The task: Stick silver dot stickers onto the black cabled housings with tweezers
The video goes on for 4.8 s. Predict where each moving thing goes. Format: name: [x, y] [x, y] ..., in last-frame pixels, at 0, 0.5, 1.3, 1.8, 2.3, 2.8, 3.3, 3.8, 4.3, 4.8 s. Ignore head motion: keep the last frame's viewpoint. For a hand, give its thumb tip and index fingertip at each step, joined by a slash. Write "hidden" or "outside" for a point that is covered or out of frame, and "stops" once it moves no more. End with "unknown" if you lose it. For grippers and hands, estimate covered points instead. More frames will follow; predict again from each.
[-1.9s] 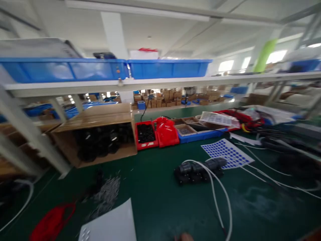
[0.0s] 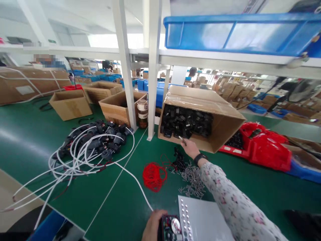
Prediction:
black housing with white cable: [171, 228] [173, 233] outside outside outside outside outside outside [189, 238] [191, 240]
black tweezers: [183, 141] [185, 149] outside [192, 239] outside outside outside outside outside outside
left hand: outside/[168, 215] outside/[170, 219] outside/[186, 237] outside/[183, 233] outside outside outside outside outside/[184, 216] outside/[188, 220]
right hand: [182, 145]/[183, 144] [179, 154]/[177, 153] outside outside outside outside outside outside outside outside

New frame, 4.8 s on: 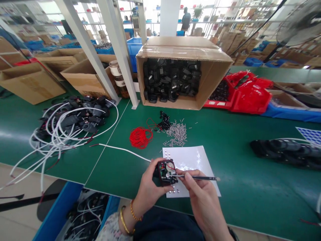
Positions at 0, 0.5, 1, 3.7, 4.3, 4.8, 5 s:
black housing with white cable: [167, 172] [167, 172] [167, 172] hidden hidden [174, 170] [195, 184]
black tweezers: [198, 177] [197, 171] [197, 173] [181, 94] [279, 181] [245, 161] [211, 162]
black housing cover: hidden hidden hidden [176, 92] [248, 177] [245, 175] [211, 179]
right hand: [188, 174]/[187, 177] [185, 171]/[184, 172] [182, 170]/[182, 171] [179, 98]/[179, 101] [264, 179]/[262, 183] [246, 165]/[226, 162] [214, 168]/[199, 163]

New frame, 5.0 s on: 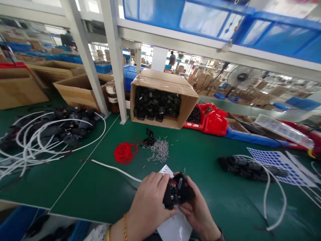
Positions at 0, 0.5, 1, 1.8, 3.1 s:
black housing with white cable: [172, 193] [165, 191] [148, 190] [149, 188] [140, 192]
black tweezers: [185, 173] [177, 181] [167, 189] [163, 189] [158, 193]
black housing cover: [185, 188] [169, 190] [154, 186] [153, 187] [146, 189]
left hand: [174, 209]/[171, 179] [169, 202]/[167, 178] [156, 200]/[151, 170] [152, 170]/[153, 180] [138, 189]/[143, 179]
right hand: [186, 177]/[176, 175] [170, 187]/[166, 175] [156, 193]/[155, 188] [150, 191]/[153, 184] [142, 202]/[147, 185]

